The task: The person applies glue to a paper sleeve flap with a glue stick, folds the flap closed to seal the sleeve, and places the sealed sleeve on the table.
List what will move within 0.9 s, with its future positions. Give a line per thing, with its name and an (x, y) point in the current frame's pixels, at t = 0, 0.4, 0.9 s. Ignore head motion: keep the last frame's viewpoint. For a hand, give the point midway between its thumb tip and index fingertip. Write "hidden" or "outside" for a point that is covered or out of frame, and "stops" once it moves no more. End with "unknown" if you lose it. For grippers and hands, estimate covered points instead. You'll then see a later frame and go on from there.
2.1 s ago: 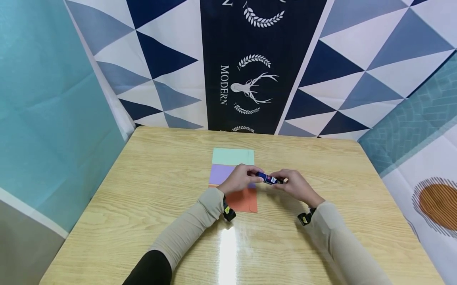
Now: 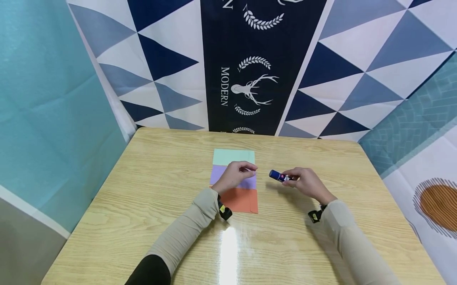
blue glue stick: (282, 177) (287, 179) (290, 183)
left hand: (264, 172) (259, 169) (254, 167)
right hand: (290, 179) (294, 180) (298, 184)

